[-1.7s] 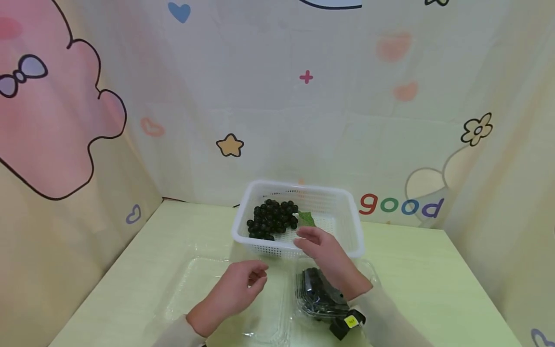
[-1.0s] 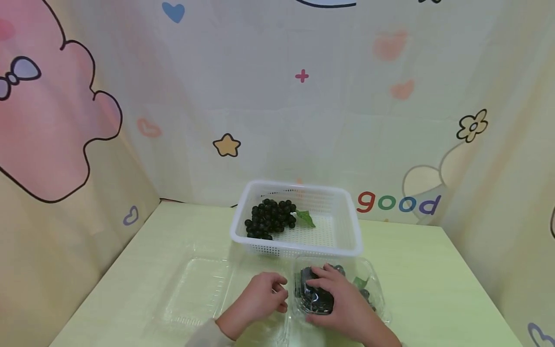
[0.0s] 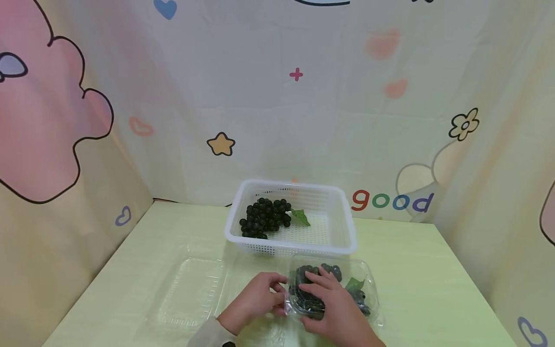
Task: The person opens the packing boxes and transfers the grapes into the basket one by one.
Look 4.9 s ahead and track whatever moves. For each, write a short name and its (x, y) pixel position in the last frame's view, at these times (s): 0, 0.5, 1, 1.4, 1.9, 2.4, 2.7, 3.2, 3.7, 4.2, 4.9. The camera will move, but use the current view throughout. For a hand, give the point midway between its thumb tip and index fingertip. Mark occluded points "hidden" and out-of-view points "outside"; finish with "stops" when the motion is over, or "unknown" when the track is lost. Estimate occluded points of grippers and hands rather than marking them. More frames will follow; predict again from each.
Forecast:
clear plastic clamshell box: (331, 289) (332, 290) (332, 290) (331, 289) (331, 289) (331, 289) (330, 290) (330, 289) (331, 289) (335, 289) (353, 290)
bunch of dark grapes with large green leaf: (326, 287) (326, 287) (326, 287) (326, 287) (326, 287) (326, 287) (326, 287) (326, 287) (326, 287) (327, 295) (349, 299)
left hand: (292, 282) (292, 281) (294, 281) (292, 280) (292, 282) (293, 281) (293, 281) (292, 281) (293, 282) (298, 287) (320, 294)
right hand: (301, 294) (300, 293) (297, 293) (296, 291) (294, 286) (311, 295) (342, 299) (352, 299) (341, 298) (343, 293) (366, 290)

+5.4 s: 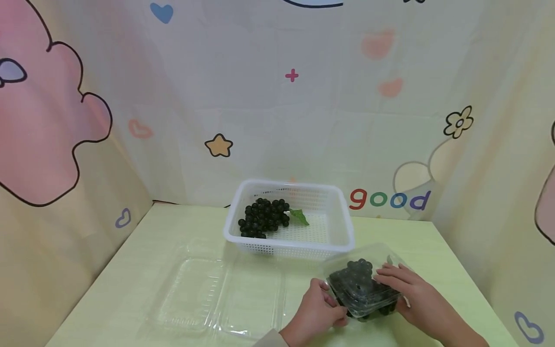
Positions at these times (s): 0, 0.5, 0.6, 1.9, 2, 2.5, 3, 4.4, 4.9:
clear plastic clamshell box: (366, 283) (376, 276) (377, 275) (393, 275) (394, 274) (394, 272) (395, 273) (380, 291) (378, 292)
bunch of dark grapes with large green leaf: (362, 288) (374, 281) (375, 280) (390, 279) (391, 280) (392, 279) (392, 280) (367, 299) (365, 299)
left hand: (338, 290) (350, 283) (351, 282) (361, 276) (361, 275) (360, 275) (357, 274) (323, 268) (321, 267)
right hand: (383, 280) (394, 273) (394, 272) (410, 253) (411, 250) (410, 229) (408, 214) (407, 236) (402, 249)

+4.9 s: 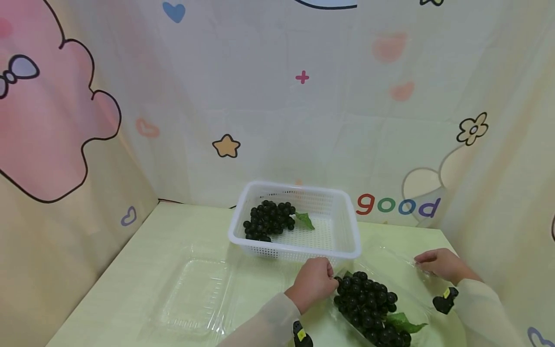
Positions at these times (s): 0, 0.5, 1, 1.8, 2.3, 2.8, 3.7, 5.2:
clear plastic clamshell box: (384, 301) (385, 302) (383, 302) (380, 304) (371, 307) (361, 310) (350, 311) (343, 311)
bunch of dark grapes with large green leaf: (371, 307) (371, 308) (370, 308) (366, 308) (357, 309) (346, 309) (334, 308) (327, 307)
left hand: (327, 273) (328, 276) (326, 284) (333, 299) (323, 288) (315, 283) (306, 276) (302, 279)
right hand: (409, 257) (408, 256) (391, 258) (380, 279) (377, 285) (372, 292) (364, 296) (346, 275)

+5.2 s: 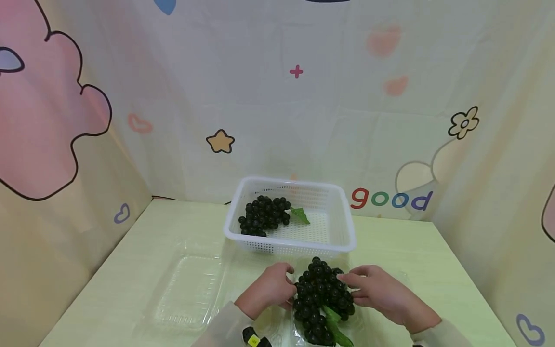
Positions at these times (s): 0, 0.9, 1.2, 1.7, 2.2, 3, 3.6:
right hand: (341, 268) (323, 273) (316, 280) (312, 271) (316, 269) (313, 267) (319, 265)

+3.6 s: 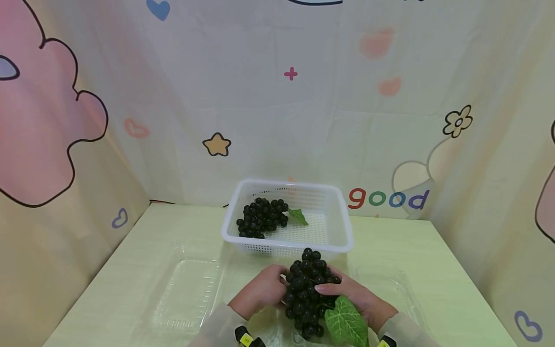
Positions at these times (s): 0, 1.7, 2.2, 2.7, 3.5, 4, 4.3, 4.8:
bunch of dark grapes with large green leaf: (315, 293) hidden (328, 232) (325, 213) (318, 202) (312, 204) (307, 209) (304, 216)

